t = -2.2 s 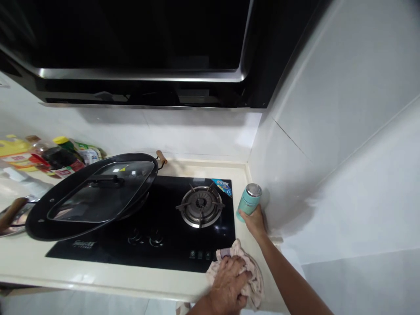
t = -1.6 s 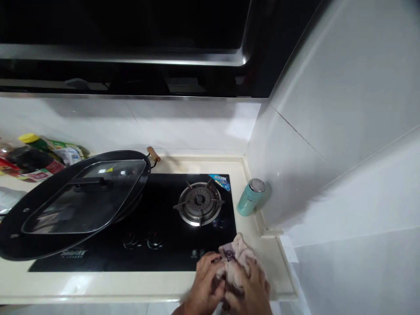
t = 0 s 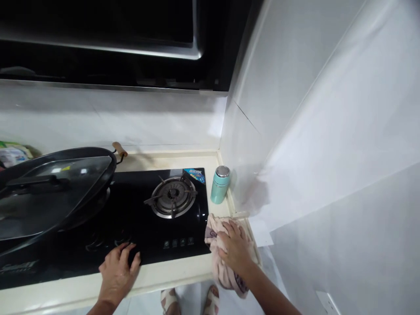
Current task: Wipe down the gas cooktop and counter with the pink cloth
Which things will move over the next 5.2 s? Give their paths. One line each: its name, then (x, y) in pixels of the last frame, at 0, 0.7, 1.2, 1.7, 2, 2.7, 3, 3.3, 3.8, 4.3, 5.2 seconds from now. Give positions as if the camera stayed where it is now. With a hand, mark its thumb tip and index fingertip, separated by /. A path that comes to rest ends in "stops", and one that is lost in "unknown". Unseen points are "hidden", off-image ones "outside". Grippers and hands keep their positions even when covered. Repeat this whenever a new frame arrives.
pink cloth: (227, 251) (220, 267) (199, 230) (157, 247) (153, 237) (240, 255) (209, 269) (146, 286) (184, 244) (189, 242) (234, 260)
left hand: (135, 252)/(133, 246) (137, 253)/(135, 247) (137, 255)/(135, 248) (136, 258)/(135, 248) (134, 259)/(135, 249) (133, 257)/(136, 250) (135, 257)/(138, 249) (127, 259)/(133, 252) (112, 272)/(119, 265) (88, 291)/(96, 283) (70, 281)/(75, 275)
right hand: (224, 247)/(219, 234) (214, 276)/(208, 265) (187, 237)/(189, 226) (146, 255)/(146, 243) (137, 251)/(141, 232) (241, 251)/(248, 239) (204, 268)/(211, 257) (132, 294)/(140, 278) (208, 232)/(211, 222) (185, 229)/(192, 219) (228, 251)/(237, 243)

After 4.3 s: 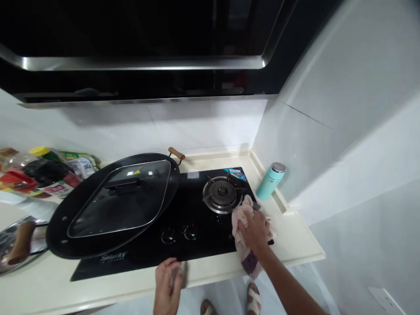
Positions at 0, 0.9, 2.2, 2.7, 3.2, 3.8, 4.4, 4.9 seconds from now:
pink cloth: (250, 231) (294, 248) (203, 239) stops
black wok with glass lid: (116, 203) (116, 203) (116, 203) (125, 212) (168, 200) (221, 190) (218, 188) (215, 187)
left hand: (179, 271)/(181, 266) (157, 265)/(157, 261) outside/(23, 294) unknown
right hand: (241, 221)/(243, 211) (285, 240)/(291, 233) (191, 172)/(189, 173) (175, 159)/(176, 161) (216, 154)/(215, 155) (249, 150)/(248, 150) (251, 146)/(253, 141) unknown

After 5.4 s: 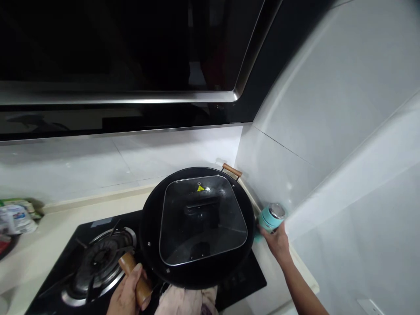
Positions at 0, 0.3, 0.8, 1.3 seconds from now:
teal thermos bottle: (270, 220) (291, 247) (292, 251) (293, 255)
black wok with glass lid: (198, 226) (203, 225) (215, 225) (223, 226)
left hand: (142, 262)/(145, 281) (145, 246)/(143, 260) (147, 256)/(149, 276) (106, 308)/outside
right hand: (259, 225)/(270, 218) (281, 251)/(295, 248) unknown

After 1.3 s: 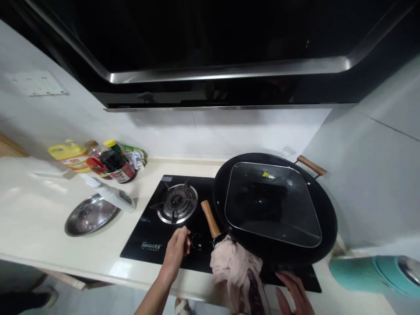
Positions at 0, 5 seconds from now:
pink cloth: (237, 270) (213, 268)
right hand: (277, 290)/(275, 277) (215, 267)/(221, 260)

